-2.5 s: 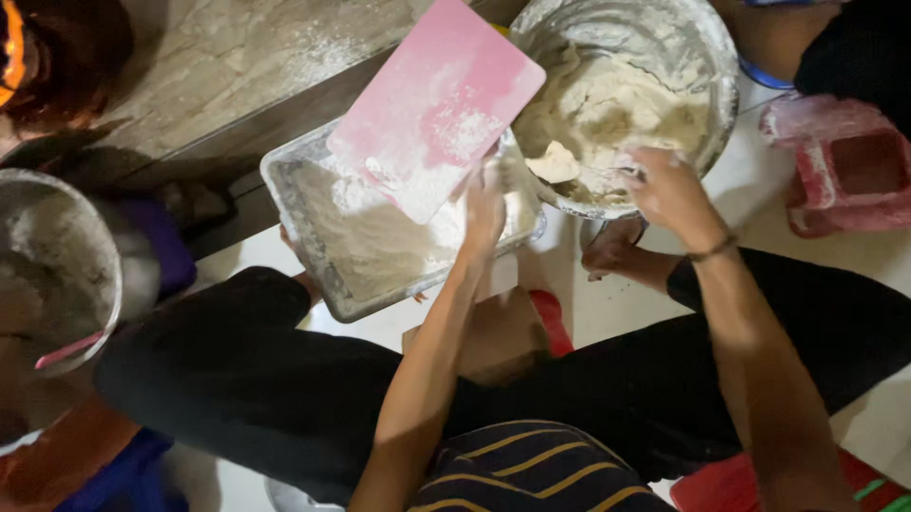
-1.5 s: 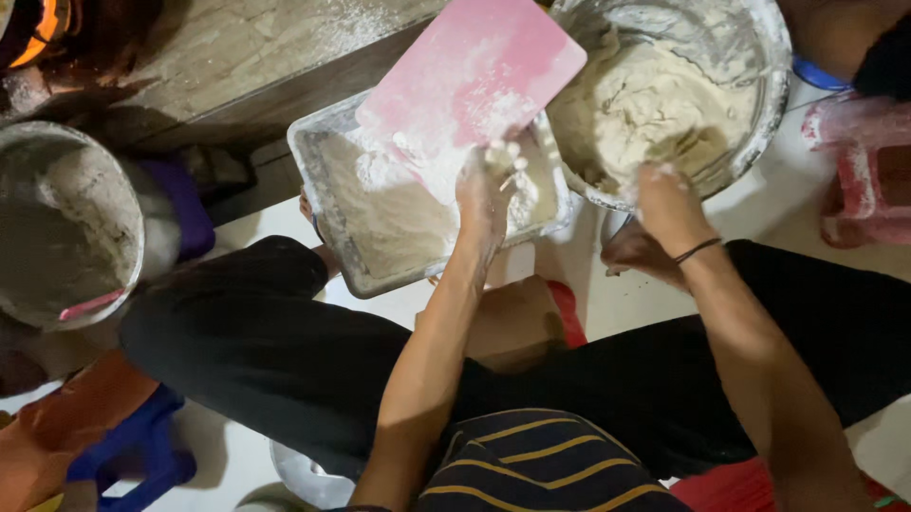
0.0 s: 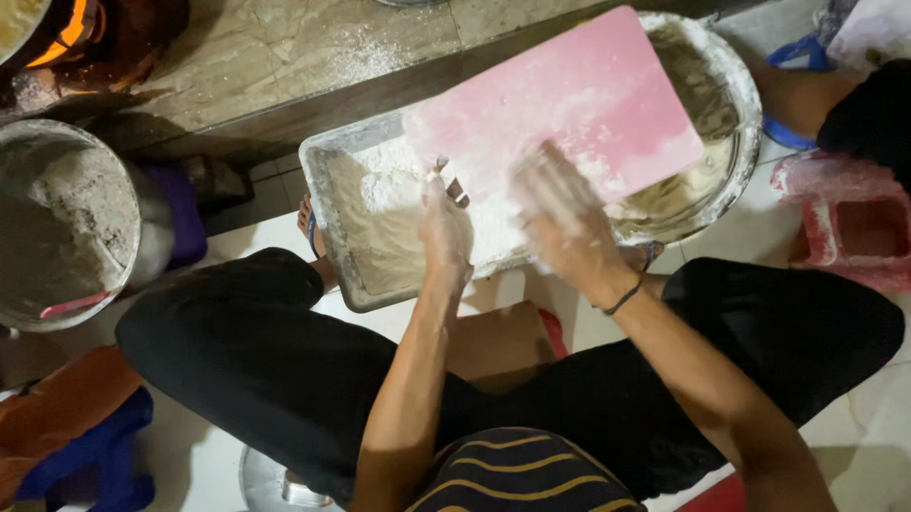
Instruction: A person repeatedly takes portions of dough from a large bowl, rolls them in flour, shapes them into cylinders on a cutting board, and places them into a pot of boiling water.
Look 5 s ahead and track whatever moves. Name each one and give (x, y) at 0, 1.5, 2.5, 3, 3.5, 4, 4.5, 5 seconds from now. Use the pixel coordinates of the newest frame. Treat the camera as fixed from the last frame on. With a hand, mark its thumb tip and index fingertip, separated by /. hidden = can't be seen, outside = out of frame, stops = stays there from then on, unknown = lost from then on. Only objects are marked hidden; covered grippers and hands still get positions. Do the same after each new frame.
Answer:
pink cutting board: (552, 125) (530, 140) outside (460, 100) (472, 114) stops
dough piece: hidden (573, 162) outside hidden hidden hidden hidden hidden
dough piece: hidden hidden hidden hidden hidden hidden (567, 186) (530, 148)
left hand: (432, 177)/(441, 168) (399, 173)/(409, 163) outside (396, 167)/(391, 168) (430, 217)/(427, 217) (499, 242)/(490, 239) (555, 175)/(567, 179) (513, 149)/(519, 146)
right hand: (514, 221)/(514, 179) (556, 224)/(581, 155) (589, 198)/(600, 201) (607, 230)/(611, 227) (584, 192)/(583, 193) (589, 209)/(588, 204) (635, 217)/(630, 186) (650, 200)/(653, 202)

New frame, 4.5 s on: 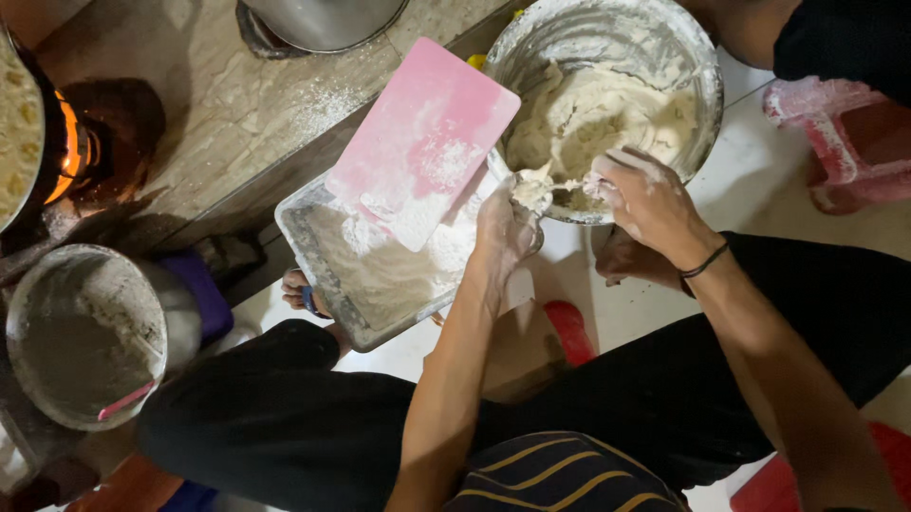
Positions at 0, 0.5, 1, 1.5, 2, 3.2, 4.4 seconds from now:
pink cutting board: (423, 141) (423, 141) (423, 141) (475, 133) (481, 143) (482, 156) (415, 138)
dough piece: (532, 188) (482, 163) (474, 190) (475, 184) (477, 178) (482, 167) hidden
left hand: (517, 180)/(532, 180) (466, 168)/(471, 164) (421, 209)/(435, 211) (390, 209)/(400, 201) (384, 218)/(394, 207) (383, 228)/(398, 211) (366, 207)/(362, 208)
right hand: (607, 201)/(594, 171) (618, 180)/(622, 181) (487, 178)/(473, 185) (480, 196)/(466, 178) (483, 213)/(471, 176) (497, 220)/(502, 162) (599, 198)/(603, 187)

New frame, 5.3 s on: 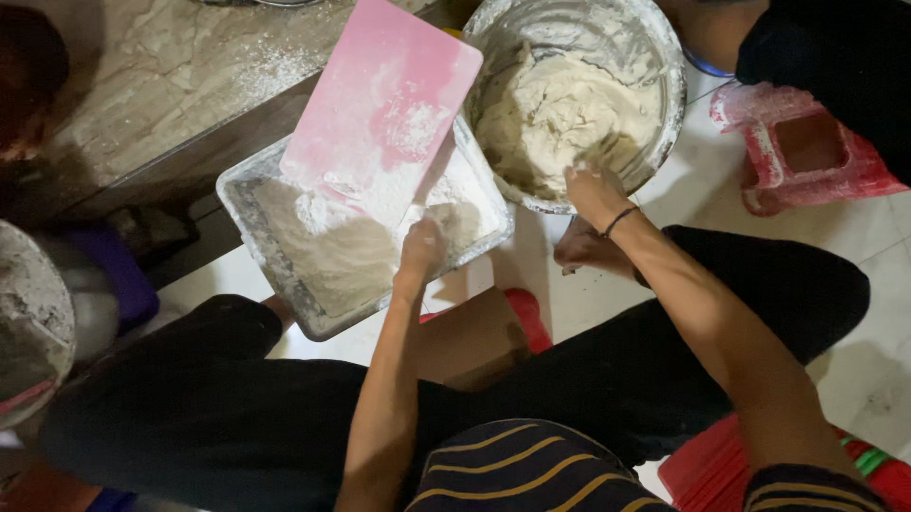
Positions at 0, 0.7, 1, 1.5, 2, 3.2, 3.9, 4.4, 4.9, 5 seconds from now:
pink cutting board: (383, 108) (383, 108) (383, 108) (383, 108) (387, 109) (483, 112) (456, 146) (477, 130) (458, 139) (464, 142)
dough piece: hidden (519, 178) (499, 176) (413, 209) (455, 159) (457, 149) (478, 199) (471, 170) (494, 171) (496, 179)
dough-covered spoon: hidden (556, 170) (549, 174) (598, 210) (590, 209) hidden hidden hidden hidden hidden
left hand: (455, 242)/(446, 232) (506, 168)/(521, 165) (465, 165)/(476, 158) (377, 195)/(409, 199) (339, 175)/(339, 179) (355, 191)/(362, 178) (305, 192)/(322, 170) (356, 190)/(354, 175) (323, 188)/(329, 171) (325, 188)/(331, 171)
right hand: (574, 187)/(574, 184) (591, 181)/(581, 158) (601, 178)/(594, 171) (518, 199)/(517, 201) (469, 141)/(461, 143) (453, 229)/(455, 165) (486, 235)/(474, 169) (467, 239)/(470, 157) (494, 223)/(489, 152) (503, 218)/(489, 157)

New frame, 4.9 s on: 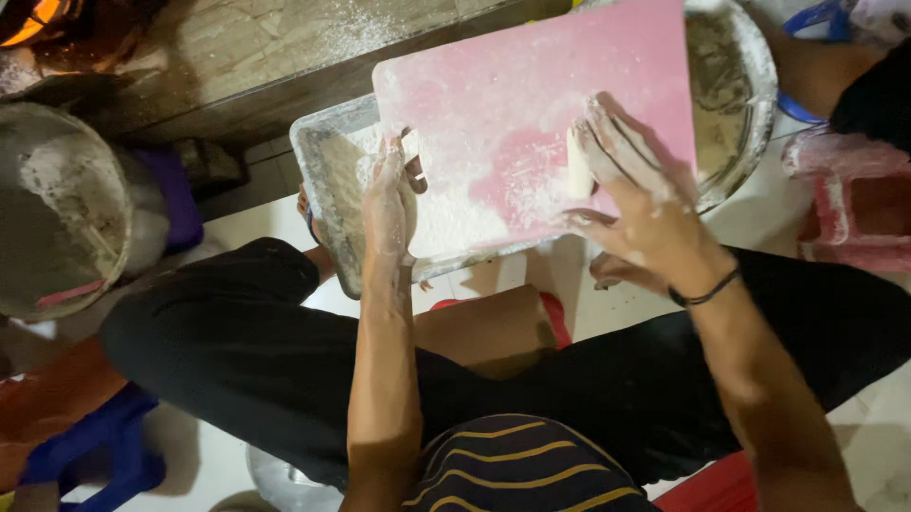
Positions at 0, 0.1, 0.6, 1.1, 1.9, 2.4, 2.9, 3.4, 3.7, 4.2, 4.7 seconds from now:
pink cutting board: (535, 128) (539, 133) (461, 66) outside (480, 89) (480, 89) (480, 89) (480, 89) (480, 89) (480, 89) (491, 109)
dough piece: (579, 162) (579, 171) (510, 8) hidden hidden hidden hidden hidden hidden hidden hidden
dough piece: hidden hidden hidden hidden hidden hidden (592, 182) (584, 178) (516, 165) (497, 130) (523, 125)
left hand: (395, 151)/(402, 136) (396, 151)/(403, 137) (386, 164)/(378, 168) outside (452, 192)/(448, 184) (512, 225)/(507, 220) (598, 192)/(594, 169) (548, 151)/(570, 156) (504, 159)/(503, 158) (435, 154)/(442, 145) (413, 150)/(425, 161)
right hand: (565, 216)/(581, 142) (575, 213)/(579, 147) (583, 169)/(611, 108) (638, 184)/(632, 192) (633, 191)/(635, 193) (638, 207)/(642, 206) (679, 198)/(674, 171) (680, 195)/(694, 192) (641, 219)/(644, 192) (512, 236)/(513, 223) (542, 177)/(537, 154)

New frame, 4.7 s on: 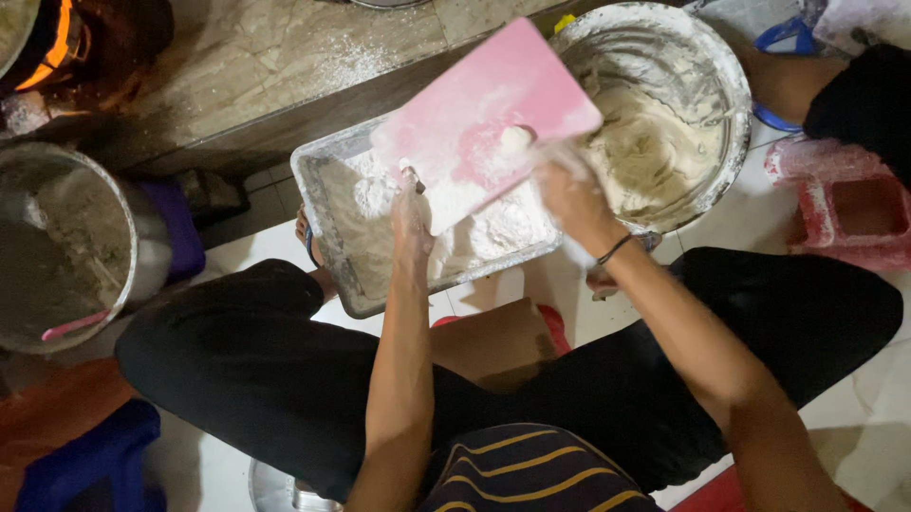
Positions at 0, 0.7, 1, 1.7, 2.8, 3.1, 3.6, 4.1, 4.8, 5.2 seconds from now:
pink cutting board: (484, 125) (546, 124) (544, 120) (536, 144) (522, 139) (487, 90) outside (463, 107) stops
dough piece: (515, 139) (562, 153) (562, 143) (552, 185) (565, 170) (537, 44) outside hidden hidden hidden
left hand: (410, 166)/(422, 177) (419, 165)/(432, 152) (416, 168)/(426, 153) (402, 157)/(417, 147) (401, 170)/(410, 153) (403, 166)/(410, 169) outside/(271, 5) (388, 157)/(396, 159) (489, 233)/(480, 231) (521, 203)/(510, 199)
right hand: (535, 187)/(530, 166) (547, 196)/(541, 165) (546, 178)/(560, 145) (553, 224)/(556, 160) (556, 214)/(575, 139) (586, 167)/(602, 119) (615, 179)/(618, 168) (627, 207)/(631, 207) (603, 195)/(609, 173) (640, 200)/(639, 182)

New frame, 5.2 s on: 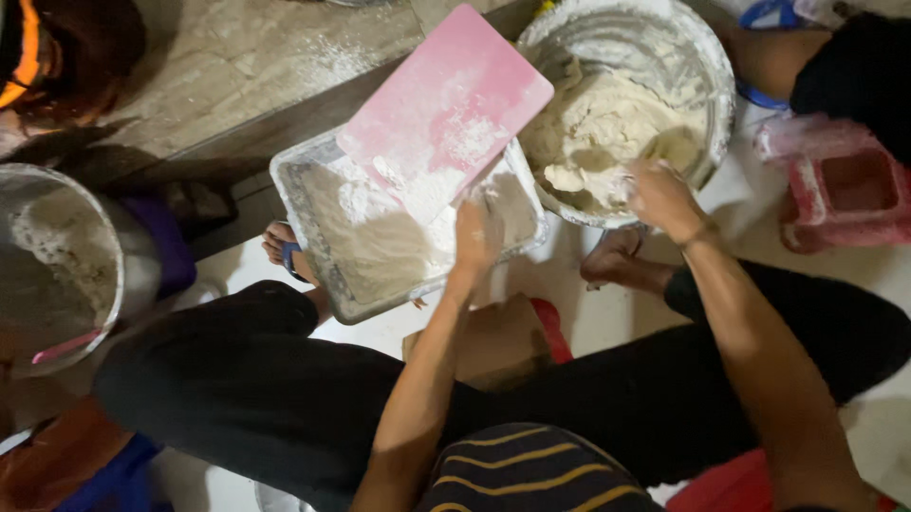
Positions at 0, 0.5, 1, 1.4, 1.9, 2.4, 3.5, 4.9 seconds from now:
pink cutting board: (444, 111) (444, 111) (444, 111) (444, 111) (499, 105) (498, 122) (491, 146) (478, 115)
dough piece: (565, 176) (561, 173) (468, 182) (512, 163) (507, 137) (515, 149) (518, 198) (524, 81)
dough-covered spoon: (598, 176) (622, 165) hidden hidden hidden hidden hidden hidden
left hand: (507, 203)/(497, 198) (531, 168)/(540, 168) (444, 172)/(457, 178) (437, 184)/(450, 184) (402, 173)/(416, 170) (381, 186)/(396, 175) (350, 171)/(365, 161) (382, 194)/(386, 184)
right hand: (628, 194)/(626, 174) (649, 175)/(657, 166) (618, 211)/(623, 182) (529, 157)/(511, 164) (507, 174)/(497, 150) (510, 178)/(509, 150) (515, 234)/(504, 173) (532, 153)/(557, 98)

